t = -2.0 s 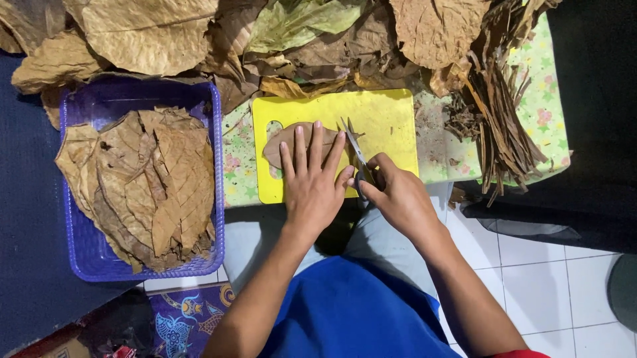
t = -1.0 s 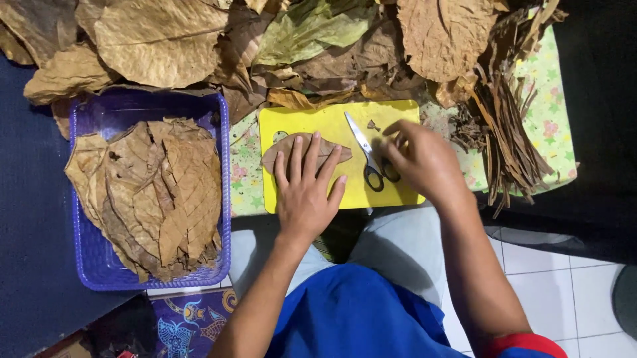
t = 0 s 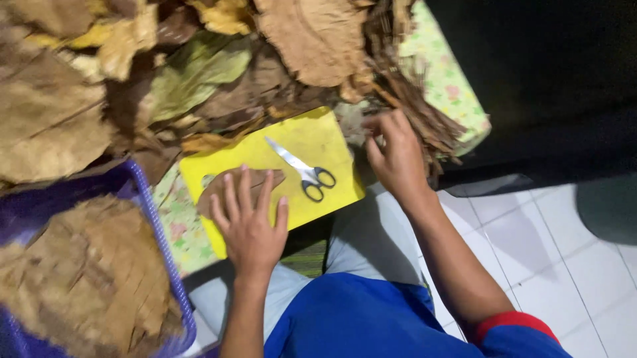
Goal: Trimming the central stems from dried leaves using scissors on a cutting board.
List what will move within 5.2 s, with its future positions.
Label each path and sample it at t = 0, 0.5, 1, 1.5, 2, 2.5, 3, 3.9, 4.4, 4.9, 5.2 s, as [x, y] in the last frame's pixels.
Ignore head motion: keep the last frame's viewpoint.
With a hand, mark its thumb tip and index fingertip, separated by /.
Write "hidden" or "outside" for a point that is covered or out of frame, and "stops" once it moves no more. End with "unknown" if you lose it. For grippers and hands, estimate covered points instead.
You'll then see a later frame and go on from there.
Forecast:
black-handled scissors: [304, 171] [304, 171] [304, 171] [304, 171] [294, 174] [308, 169] [317, 173] [310, 174] [311, 178] [311, 173] [307, 174]
small brown leaf: [239, 188] [239, 188] [239, 188] [239, 188] [224, 190] [231, 187] [235, 190] [240, 186] [237, 187] [239, 184] [240, 183]
left hand: [284, 199]/[271, 174] [273, 198]/[259, 174] [272, 199]/[258, 173] [272, 201]/[257, 173] [262, 204]/[249, 181] [240, 186]/[231, 168] [238, 178]/[237, 176] [239, 175]/[241, 175] [260, 219]/[238, 199] [271, 223]/[240, 197] [269, 222]/[242, 196]
right hand: [368, 139]/[364, 128] [306, 186]/[304, 181] [285, 209]/[279, 170] [284, 212]/[280, 168] [302, 191]/[305, 168] [329, 183]/[322, 165] [344, 199]/[330, 164] [329, 181]/[319, 173] [332, 180]/[321, 171] [339, 176]/[320, 168] [332, 179]/[317, 169]

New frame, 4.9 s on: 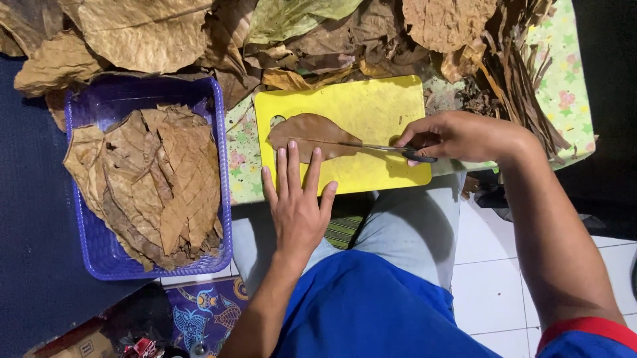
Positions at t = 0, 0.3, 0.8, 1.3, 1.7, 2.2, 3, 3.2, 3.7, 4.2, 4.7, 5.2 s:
black-handled scissors: [390, 149] [385, 149] [384, 147] [381, 146] [374, 148] [372, 147] [367, 146] [368, 146] [364, 146] [357, 146] stops
small brown leaf: [312, 137] [312, 137] [313, 137] [315, 136] [317, 136] [320, 136] [321, 136] [321, 136] stops
left hand: [335, 184]/[316, 149] [333, 183]/[317, 149] [333, 183]/[319, 149] [333, 181]/[324, 150] [333, 181]/[327, 151] stops
right hand: [420, 161]/[399, 147] [412, 162]/[396, 147] [417, 158]/[396, 145] [410, 155]/[391, 143] [403, 161]/[383, 148] [404, 159]/[380, 147] [401, 158]/[376, 144] [404, 158]/[378, 145] [395, 157]/[374, 148] [387, 158]/[363, 143] [386, 159]/[360, 140] [377, 156]/[355, 144]

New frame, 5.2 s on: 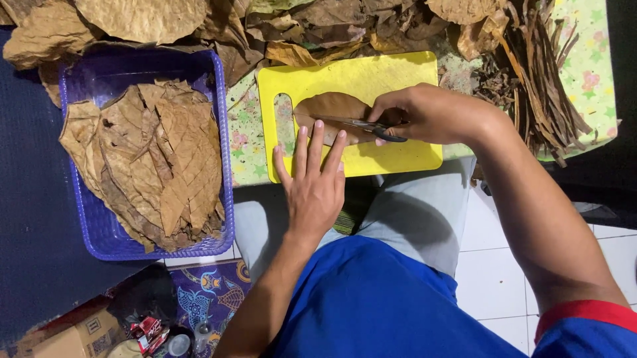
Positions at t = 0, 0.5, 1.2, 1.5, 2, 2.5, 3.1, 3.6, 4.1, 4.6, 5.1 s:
black-handled scissors: [363, 125] [355, 123] [342, 118] [371, 121] [430, 147] [429, 144] [412, 139] [408, 138] [406, 134] [401, 132] [392, 129]
left hand: [339, 163]/[345, 135] [340, 163]/[347, 135] [341, 162]/[346, 137] [342, 163]/[345, 134] [345, 132]/[344, 108] [348, 125]/[346, 118] [349, 123]/[348, 117] [342, 157]/[335, 132] stops
right hand: [389, 137]/[366, 124] [383, 133]/[356, 111] [366, 126]/[339, 107] [398, 139]/[380, 122] [459, 172]/[445, 150] [457, 169]/[443, 144] [445, 158]/[427, 138] [442, 158]/[425, 139] [437, 152]/[420, 136] [433, 151]/[414, 134] [424, 149]/[406, 130]

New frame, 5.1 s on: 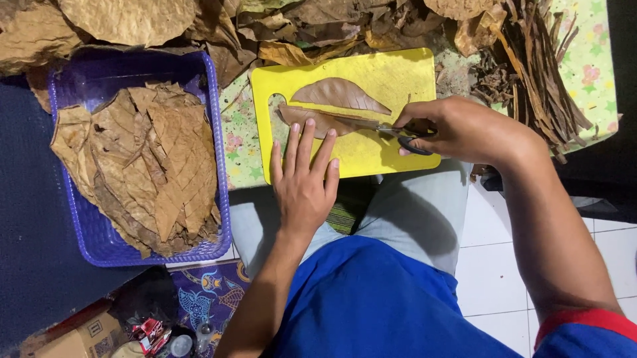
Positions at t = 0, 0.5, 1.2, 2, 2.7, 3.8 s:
black-handled scissors: [386, 129] [382, 128] [376, 128] [367, 126] stops
small brown leaf: [320, 121] [322, 120] [324, 121] [326, 122] [328, 122] [332, 125]
right hand: [419, 149]/[401, 130] [414, 149]/[396, 130] [414, 146]/[379, 118] [403, 141]/[366, 115] stops

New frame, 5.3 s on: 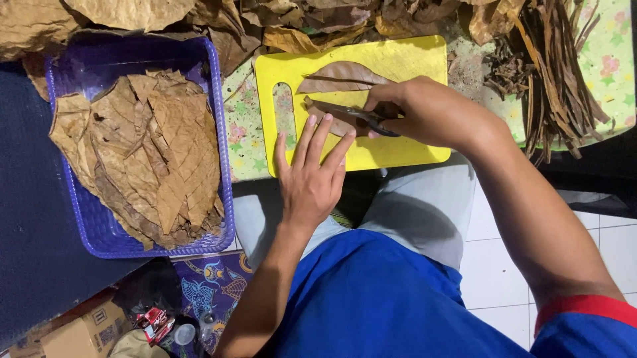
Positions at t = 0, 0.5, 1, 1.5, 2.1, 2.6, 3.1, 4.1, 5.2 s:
black-handled scissors: [356, 113] [387, 119] [381, 122] [378, 108] stops
small brown leaf: [338, 120] [328, 125] [328, 125] [328, 125] [328, 125] [328, 125] [328, 125] [325, 117] [303, 95]
brown half leaf: [344, 76] [344, 76] [344, 76] [344, 76] [344, 76] [344, 76] [344, 76] [328, 105] [308, 88]
thin leaf midrib: [340, 81] [340, 81] [340, 81] [340, 81] [393, 66] [623, 81] hidden hidden hidden
left hand: [343, 156]/[354, 134] [328, 155]/[334, 137] [329, 154]/[334, 136] [330, 153]/[335, 135] [329, 151]/[336, 133] [342, 154]/[347, 131] [334, 147]/[343, 128] [329, 144]/[333, 123] [310, 106]/[324, 94]
right hand: [388, 130]/[355, 102] [412, 144]/[404, 119] [410, 142]/[398, 120] [408, 113]/[401, 105] [418, 95]/[421, 91] [575, 101]/[581, 99] [420, 88]/[425, 71] [360, 115]/[366, 108] [360, 126]/[366, 102]

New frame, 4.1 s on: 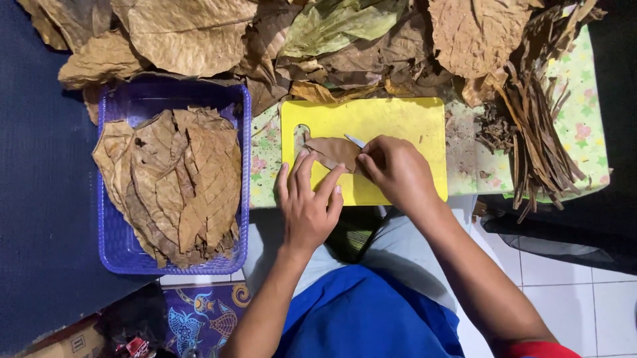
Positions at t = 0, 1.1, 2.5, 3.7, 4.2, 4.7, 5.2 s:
small brown leaf: [331, 161] [316, 141] [165, 178] stops
brown half leaf: [334, 151] [321, 136] [169, 173] stops
left hand: [335, 184]/[340, 167] [322, 150]/[335, 141] [330, 168]/[334, 142] [343, 167]/[345, 146] [285, 71]/[277, 48] [272, 53]/[268, 26] [265, 29]/[265, 28]
right hand: [364, 162]/[368, 156] [363, 171]/[369, 151] [380, 162]/[373, 145] [370, 150]/[369, 139] [303, 48]/[289, 19] [315, 49]/[311, 31] [318, 53]/[312, 35]

